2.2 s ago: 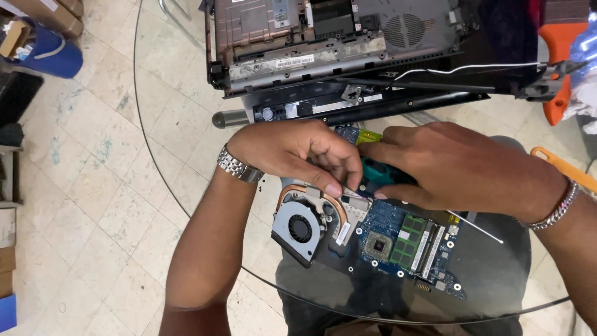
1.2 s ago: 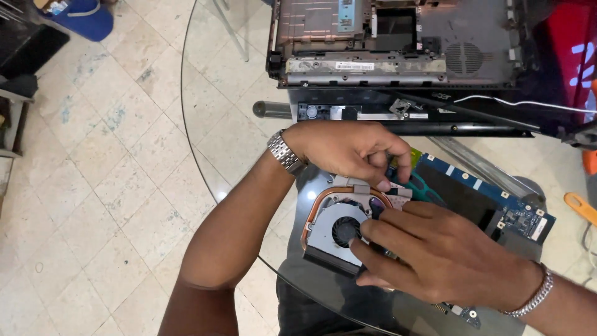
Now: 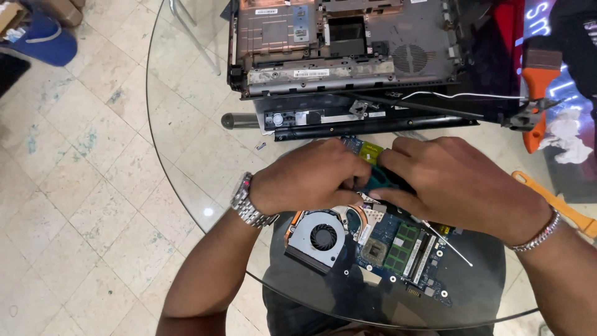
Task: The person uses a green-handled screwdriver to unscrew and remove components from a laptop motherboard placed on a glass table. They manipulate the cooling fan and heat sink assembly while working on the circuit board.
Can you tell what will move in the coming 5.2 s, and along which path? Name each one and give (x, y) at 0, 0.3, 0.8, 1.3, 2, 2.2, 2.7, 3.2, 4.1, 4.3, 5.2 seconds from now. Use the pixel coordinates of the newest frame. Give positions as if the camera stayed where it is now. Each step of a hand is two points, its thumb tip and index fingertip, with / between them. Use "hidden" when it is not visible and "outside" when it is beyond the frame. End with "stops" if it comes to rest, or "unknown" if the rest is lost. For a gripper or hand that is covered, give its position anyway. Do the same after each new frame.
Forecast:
green-handled screwdriver: (387, 183) (387, 183) (392, 164) (376, 159) (374, 164) (389, 174) (412, 214) (413, 229) (406, 241) (407, 239) (411, 262)
cooling fan with copper heat sink: (326, 232) (333, 235) (350, 244) (367, 264) (383, 265) (383, 267) (380, 274) (382, 286) (380, 296) (380, 295) (385, 317)
blue laptop motherboard: (401, 219) (412, 222) (413, 224) (419, 225) (426, 227) (424, 226) (418, 240) stops
left hand: (362, 203)/(351, 195) (333, 227)/(323, 193) (376, 279)/(326, 222) (387, 299)/(339, 245) (418, 320)/(352, 257) (406, 316)/(359, 259) (402, 329)/(360, 258) outside/(359, 276) (366, 290)/(362, 288) (367, 285)/(362, 276) (360, 312)/(360, 303)
right hand: (376, 198)/(387, 171) (383, 200)/(381, 172) (388, 177)/(372, 139) (392, 170)/(368, 139) (389, 174)/(364, 142) (382, 192)/(363, 147) (410, 230)/(394, 206) (407, 246)/(393, 216) (405, 256)/(389, 227) (405, 256)/(390, 225) (411, 281)/(391, 249)

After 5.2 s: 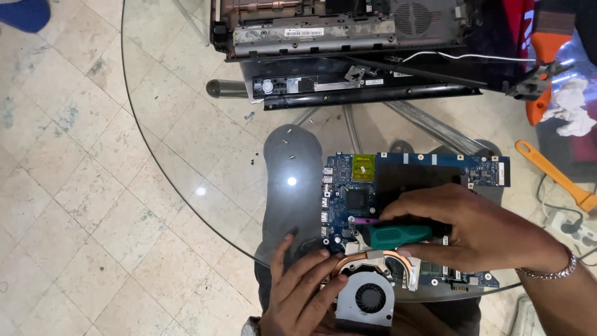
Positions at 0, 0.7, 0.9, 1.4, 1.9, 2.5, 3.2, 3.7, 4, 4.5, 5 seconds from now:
green-handled screwdriver: (399, 235) (401, 240) (401, 238) (398, 226) (395, 225) (396, 217) (391, 217) (394, 220) stops
cooling fan with copper heat sink: (371, 289) (378, 292) (379, 292) (375, 283) (375, 283) (373, 275) (370, 276) (376, 279) stops
left hand: (347, 285)/(346, 276) (356, 317)/(350, 280) (351, 286)/(350, 279) outside/(348, 277) outside/(349, 280) (388, 332)/(344, 268) (387, 334)/(343, 271) (349, 277)/(345, 279) (349, 275)/(343, 280) outside/(346, 282) (348, 279)/(348, 279)
right hand: (398, 253)/(379, 222) (402, 253)/(384, 230) (402, 253)/(384, 226) (399, 243)/(381, 212) (399, 242)/(379, 208) (398, 237)/(381, 199) (392, 238)/(378, 201) (398, 237)/(383, 203) (392, 238)/(382, 205) stops

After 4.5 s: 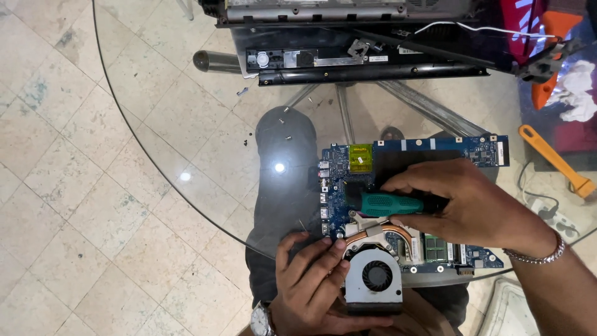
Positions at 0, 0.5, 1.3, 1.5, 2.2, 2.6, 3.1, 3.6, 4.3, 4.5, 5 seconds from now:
green-handled screwdriver: (393, 204) (392, 208) (525, 213) (502, 227) (494, 246) (519, 245) (541, 250) (535, 270) (537, 254) (530, 250) (526, 262)
cooling fan with copper heat sink: (377, 267) (376, 267) (373, 269) (374, 271) (370, 266) (375, 260) (385, 233) (386, 230) stops
blue laptop motherboard: (409, 201) (409, 201) (409, 201) (409, 201) (409, 201) (409, 201) (408, 171) stops
left hand: (395, 328)/(346, 269) (347, 266)/(347, 266) (379, 316)/(347, 268) (365, 306)/(346, 270) (388, 317)/(341, 276) (398, 313)/(345, 261) (406, 283)/(354, 236) (399, 279)/(365, 220) (394, 272)/(361, 224) stops
right hand: (394, 227)/(381, 191) (394, 228)/(381, 193) (566, 218)/(558, 162) (509, 237)/(531, 181) (460, 261)/(442, 225) (518, 251)/(492, 213) (574, 263)/(529, 226) (545, 297)/(506, 244) (508, 259)/(488, 224) (498, 259)/(485, 221) (469, 263)/(486, 235)

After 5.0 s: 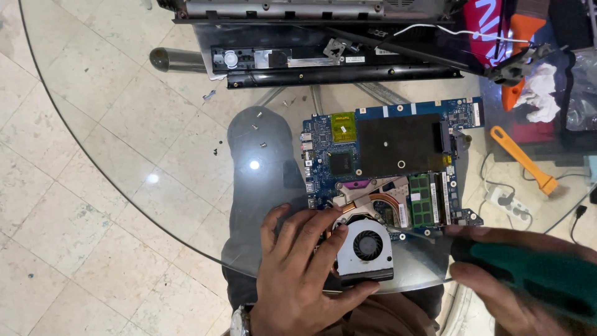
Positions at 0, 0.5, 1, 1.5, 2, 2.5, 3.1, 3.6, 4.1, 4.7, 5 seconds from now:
green-handled screwdriver: (504, 262) (499, 266) (493, 264) (495, 247) (496, 250) (503, 251) (489, 215) (461, 229) (525, 188) outside (543, 192)
cooling fan with copper heat sink: (368, 237) (367, 236) (367, 238) (367, 238) (367, 237) (379, 248) (371, 239) (369, 240) (372, 246) (358, 235) (357, 237)
left hand: (382, 281)/(343, 234) (381, 279)/(344, 236) (380, 283)/(345, 236) (382, 285)/(346, 236) (385, 290)/(347, 238) (402, 279)/(396, 233) (424, 253)/(423, 229) (424, 212)/(415, 210) (465, 239)/(429, 224) (393, 301)/(386, 212) (390, 286)/(378, 221)
right hand: (450, 266)/(465, 237) (515, 277)/(482, 236) (532, 284)/(568, 250) (523, 294)/(539, 241) outside/(578, 242) outside/(535, 241) (492, 240)/(535, 195) (486, 226)/(462, 198) (582, 189)/(587, 159) (551, 177)/outside (483, 212)/(571, 142)

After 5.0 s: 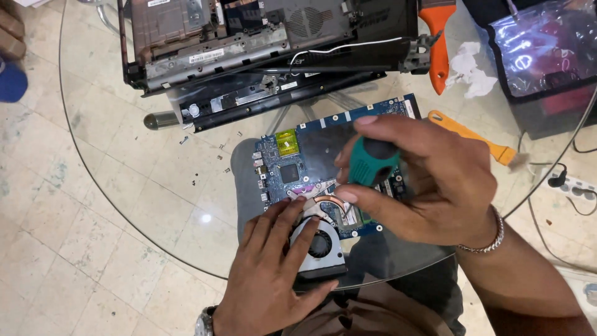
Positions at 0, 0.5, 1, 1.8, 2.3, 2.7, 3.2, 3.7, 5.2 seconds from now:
green-handled screwdriver: (368, 166) (356, 162) (389, 162) (396, 155) (394, 154) (388, 155) (411, 148) (448, 110) (427, 125)
left hand: (337, 276)/(318, 218) (337, 278)/(317, 218) (330, 244)/(316, 225) (319, 226)/(310, 219) (231, 181)/(225, 171) (235, 188)/(227, 180) (299, 162)/(285, 172) (328, 136)/(327, 139) (334, 143)/(328, 149)
right hand: (337, 191)/(364, 124) (326, 188)/(346, 122) (378, 178)/(417, 104) (393, 172)/(433, 91) (386, 169)/(426, 100) (381, 167)/(421, 99) (425, 142)/(419, 109) (481, 83)/(442, 97) (451, 100)/(440, 107)

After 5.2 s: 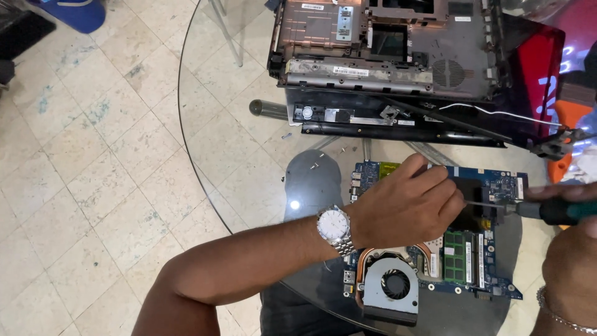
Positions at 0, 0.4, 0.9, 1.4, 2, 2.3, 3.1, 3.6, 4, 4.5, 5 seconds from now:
green-handled screwdriver: (550, 211) (544, 210) (568, 201) outside outside outside outside outside outside outside outside
left hand: (459, 195)/(448, 198) (454, 189)/(446, 196) (458, 208)/(443, 201) (353, 294)/(424, 268) (362, 269)/(415, 275) (362, 271)/(416, 278) (362, 273)/(416, 280) (359, 277)/(416, 279) (363, 274)/(421, 278) (363, 275)/(418, 282) (371, 262)/(422, 275)
right hand: outside/(566, 198) (565, 211)/(551, 187) (543, 188)/(540, 190) outside outside/(441, 327) outside/(439, 323) outside/(424, 310) outside/(452, 328) outside/(495, 314) outside/(525, 329) outside/(516, 333)

